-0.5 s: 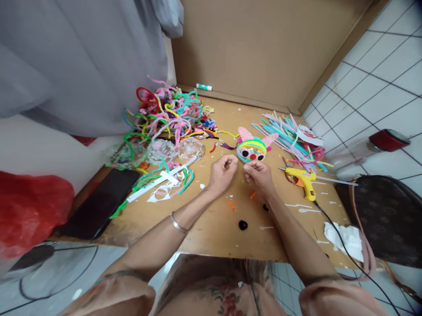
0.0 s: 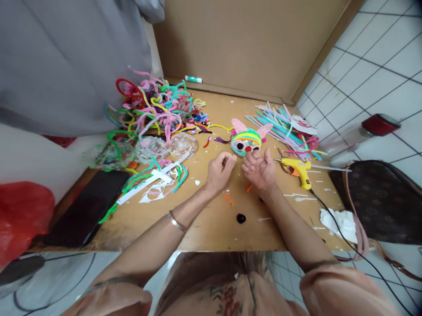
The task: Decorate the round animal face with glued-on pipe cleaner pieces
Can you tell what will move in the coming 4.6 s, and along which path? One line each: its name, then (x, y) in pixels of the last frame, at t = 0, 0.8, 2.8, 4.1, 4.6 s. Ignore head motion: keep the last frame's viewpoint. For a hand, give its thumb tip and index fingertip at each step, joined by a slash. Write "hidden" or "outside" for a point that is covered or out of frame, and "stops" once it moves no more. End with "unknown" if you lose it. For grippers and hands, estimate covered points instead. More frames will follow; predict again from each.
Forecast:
left hand: (236, 156)/(230, 167) (231, 158)/(227, 150) unknown
right hand: (269, 142)/(255, 160) (267, 149)/(272, 149) (265, 142)/(258, 143) (259, 139)/(254, 142) (259, 143)/(256, 146)

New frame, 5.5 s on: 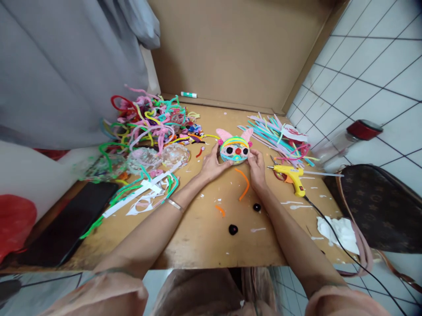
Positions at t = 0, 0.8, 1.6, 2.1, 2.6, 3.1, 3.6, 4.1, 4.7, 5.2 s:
right hand: (249, 153)/(249, 151) (252, 153)/(251, 154) (257, 157)/(256, 155) (258, 160)/(254, 161) (259, 157)/(256, 162) (261, 158)/(258, 165) (258, 159)/(259, 160) (260, 158)/(258, 160) (255, 159)/(252, 159) (252, 159)/(247, 159)

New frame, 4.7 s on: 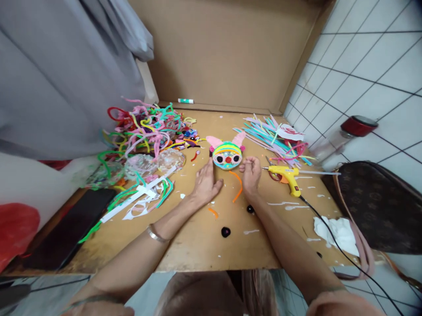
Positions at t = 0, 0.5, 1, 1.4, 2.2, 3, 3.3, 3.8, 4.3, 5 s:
right hand: (249, 161)/(246, 160) (245, 161)/(242, 161) (245, 160)/(243, 160) (247, 160)/(246, 160) (256, 159)/(252, 163) (253, 158)/(252, 163) (252, 160)/(251, 162) (257, 164)/(254, 168) (253, 163)/(252, 170) unknown

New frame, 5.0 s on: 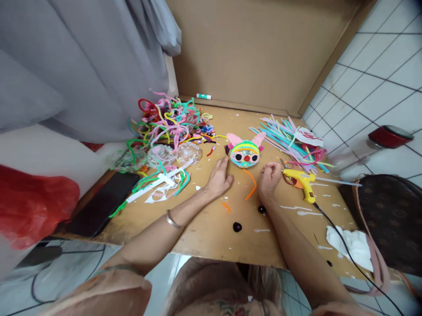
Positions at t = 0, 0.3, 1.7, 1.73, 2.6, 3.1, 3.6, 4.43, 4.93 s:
left hand: (231, 175)/(230, 157) (233, 176)/(229, 154) (239, 170)/(239, 171) (238, 170)/(239, 171) (229, 163)/(229, 165) (232, 171)/(230, 154) (233, 172)/(235, 155) stops

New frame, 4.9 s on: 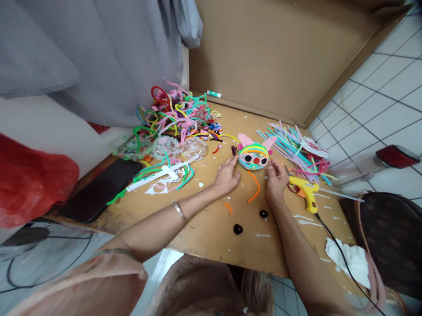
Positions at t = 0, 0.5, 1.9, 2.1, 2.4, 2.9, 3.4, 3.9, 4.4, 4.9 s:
left hand: (238, 174)/(240, 155) (238, 173)/(240, 156) (212, 120)/(215, 119) (212, 120)/(216, 119) (215, 125)/(219, 123) (217, 126)/(218, 128) (216, 120)/(218, 117) (221, 116)/(222, 113) (217, 138)/(216, 135) (211, 139)/(215, 138)

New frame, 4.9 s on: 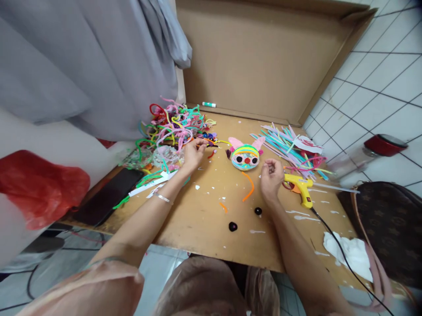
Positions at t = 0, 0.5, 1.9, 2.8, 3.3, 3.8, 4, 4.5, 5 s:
left hand: (204, 145)/(208, 143) (208, 160)/(214, 161) unknown
right hand: (265, 165)/(265, 164) (264, 166)/(263, 164) (263, 165)/(261, 164) (240, 170)/(244, 178) (245, 166)/(248, 173) (244, 165)/(247, 175) (241, 169)/(243, 177) (239, 175)/(237, 177) (237, 177)/(234, 180)

